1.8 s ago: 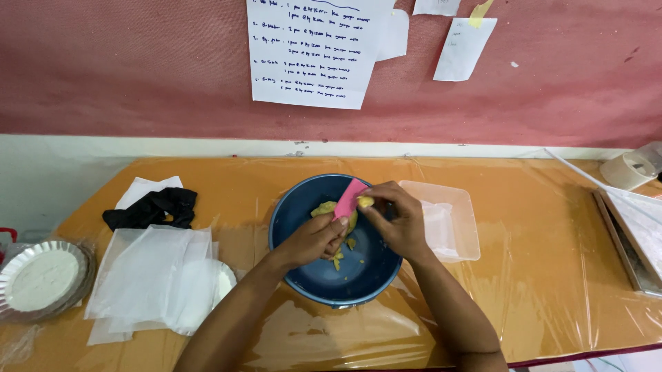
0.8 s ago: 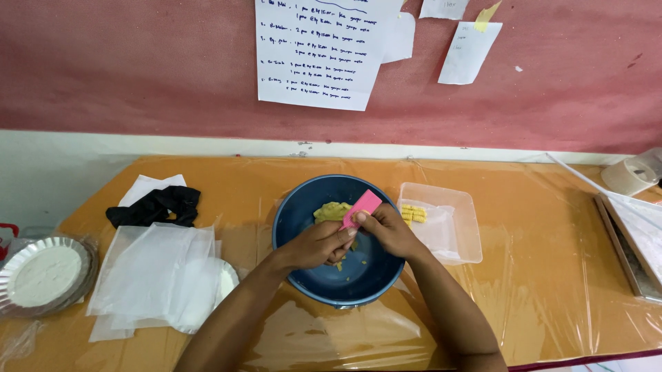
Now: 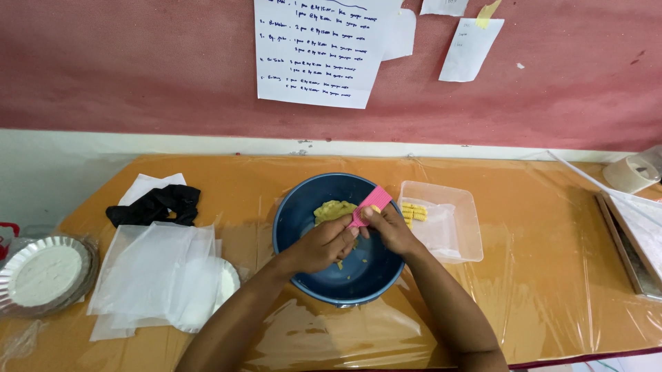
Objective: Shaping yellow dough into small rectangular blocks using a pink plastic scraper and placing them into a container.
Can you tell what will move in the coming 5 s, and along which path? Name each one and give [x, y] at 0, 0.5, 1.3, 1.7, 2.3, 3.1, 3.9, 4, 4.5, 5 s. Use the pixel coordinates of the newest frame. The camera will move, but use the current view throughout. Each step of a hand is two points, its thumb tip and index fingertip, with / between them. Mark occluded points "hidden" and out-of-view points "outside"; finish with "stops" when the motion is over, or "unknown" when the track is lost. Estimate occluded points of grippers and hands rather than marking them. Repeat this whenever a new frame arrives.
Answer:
small piece of yellow dough: [374, 209] [373, 212] [368, 215] [369, 215] [372, 215] [368, 210] [364, 208] [361, 207] stops
left hand: [353, 227]/[371, 232] [355, 227]/[371, 233] [354, 232]/[369, 229] [355, 231]/[373, 232] [360, 231]/[367, 242] [356, 228]/[366, 237] [356, 223]/[367, 230] [353, 216]/[363, 231] [357, 210]/[354, 241] [352, 209]/[353, 237]
right hand: [361, 205]/[359, 233] [354, 211]/[355, 233] [350, 216]/[356, 233] [353, 215]/[355, 229] [356, 216]/[356, 227] [363, 209]/[360, 234] [373, 207]/[359, 209] [372, 207]/[358, 210] [364, 212]/[354, 230] [364, 207]/[357, 229]

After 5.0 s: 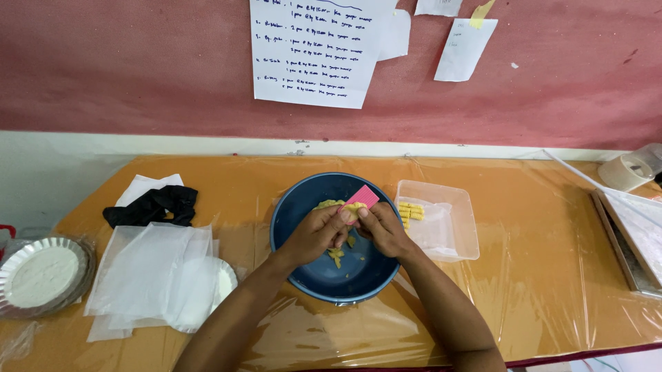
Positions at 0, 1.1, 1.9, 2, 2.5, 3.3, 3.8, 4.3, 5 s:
pink plastic scraper: [360, 204] [368, 206] [372, 207] [372, 206] [368, 202] [371, 207] [359, 193] [340, 202] [337, 200]
small piece of yellow dough: [355, 208] [363, 213] [371, 210] [368, 209] [366, 205] [368, 211] [358, 197] [343, 203] [339, 200]
left hand: [349, 208]/[350, 236] [352, 221]/[356, 239] [354, 217]/[357, 239] [353, 216]/[356, 236] [351, 213]/[357, 230] [355, 219]/[360, 235] [347, 212]/[353, 214] [347, 213]/[343, 194] [345, 202]/[340, 196]
right hand: [361, 206]/[354, 228] [366, 202]/[362, 220] [356, 213]/[363, 220] [354, 213]/[359, 217] [359, 206]/[362, 226] [364, 203]/[364, 221] [355, 206]/[353, 200] [343, 213]/[342, 208] [347, 206]/[341, 213]

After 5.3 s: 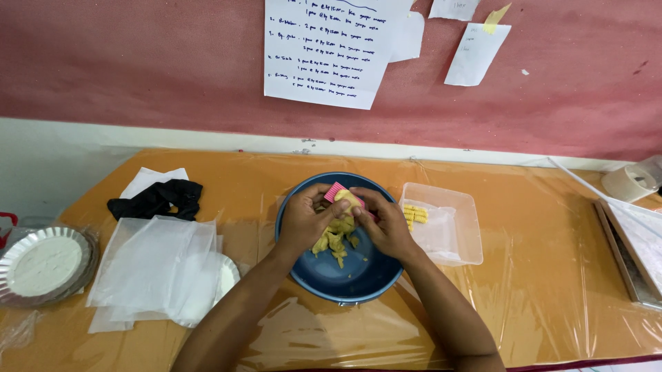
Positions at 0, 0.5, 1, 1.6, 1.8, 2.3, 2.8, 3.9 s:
small piece of yellow dough: [346, 197] [342, 196] [342, 199] [350, 200] [355, 201] [356, 207] [353, 202] [347, 204]
left hand: [348, 202]/[343, 194] [350, 203]/[344, 194] [354, 206]/[348, 198] [354, 209]/[349, 193] [360, 217]/[352, 182] [356, 220]/[353, 182] [351, 211]/[353, 196] [352, 208]/[349, 200]
right hand: [357, 209]/[352, 190] [354, 210]/[346, 192] [357, 214]/[347, 194] [357, 209]/[356, 226] [364, 204]/[362, 222] [366, 208]/[360, 226] [359, 205]/[360, 224] [354, 209]/[360, 230]

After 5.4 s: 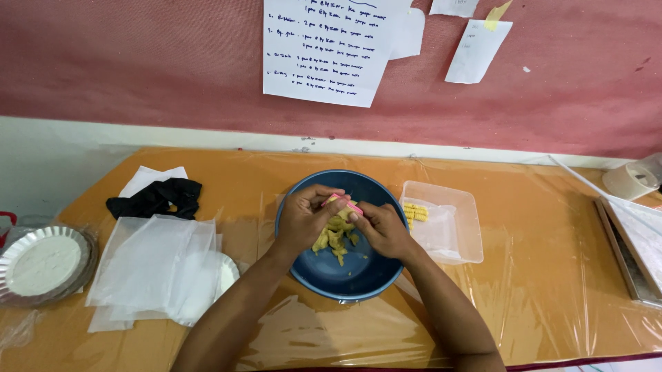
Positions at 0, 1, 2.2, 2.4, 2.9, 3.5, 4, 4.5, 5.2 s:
right hand: [352, 213]/[357, 228] [357, 207]/[360, 227] [362, 201]/[361, 230] [359, 205]/[360, 230] [357, 208]/[361, 228] [360, 208]/[354, 224] [361, 210]/[352, 220] [360, 211]/[351, 222] [352, 210]/[357, 225]

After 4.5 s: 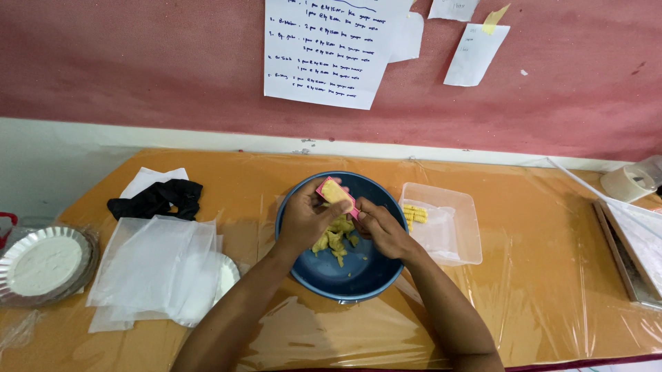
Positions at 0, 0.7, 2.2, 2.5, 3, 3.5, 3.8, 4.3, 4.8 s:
pink plastic scraper: [337, 196] [345, 202] [349, 198] [349, 200] [348, 201] [344, 208] [353, 196] [387, 172] [350, 197]
small piece of yellow dough: [336, 194] [344, 204] [347, 201] [347, 202] [345, 204] [341, 210] [352, 196] [387, 171] [350, 197]
left hand: [351, 203]/[342, 182] [343, 197]/[338, 187] [342, 195]/[338, 184] [338, 194]/[336, 190] [338, 191]/[335, 182] [311, 176]/[312, 178] [321, 179]/[319, 172] [348, 204]/[344, 200] [341, 196]/[336, 170]
right hand: [359, 212]/[351, 222] [351, 211]/[357, 226] [353, 206]/[359, 225] [353, 208]/[360, 226] [352, 209]/[358, 226] [351, 215]/[356, 227] [359, 204]/[363, 220] [392, 180]/[380, 193] [356, 204]/[358, 219]

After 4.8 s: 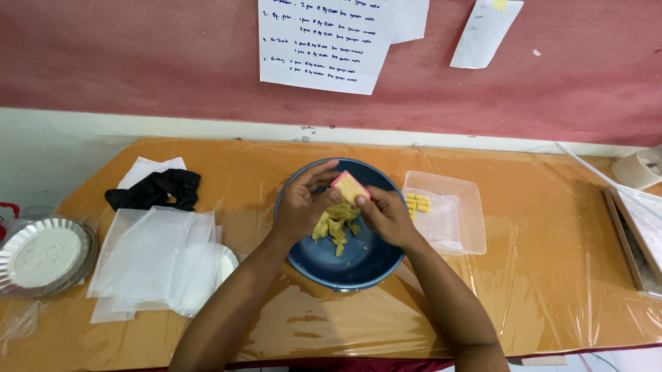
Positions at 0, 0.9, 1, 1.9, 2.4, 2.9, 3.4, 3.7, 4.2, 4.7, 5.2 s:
pink plastic scraper: [351, 189] [345, 193] [346, 193] [349, 195] [348, 195] [349, 194] [350, 189] [341, 189] [336, 187] [332, 189] [331, 189]
small piece of yellow dough: [351, 189] [344, 196] [345, 197] [347, 197] [346, 199] [347, 196] [349, 190] [340, 189] [334, 186] stops
left hand: [341, 189]/[336, 161] [343, 190]/[340, 181] [343, 190]/[339, 182] [339, 188]/[342, 182] [337, 186]/[343, 186] [340, 186]/[344, 185] [344, 186]/[348, 185] [340, 187]/[341, 192] stops
right hand: [357, 196]/[359, 211] [351, 202]/[360, 219] [351, 203]/[361, 219] [351, 202]/[362, 222] [350, 202]/[360, 221] [351, 202]/[359, 222] [355, 198]/[360, 219] [356, 200]/[353, 216] [356, 202]/[350, 217] stops

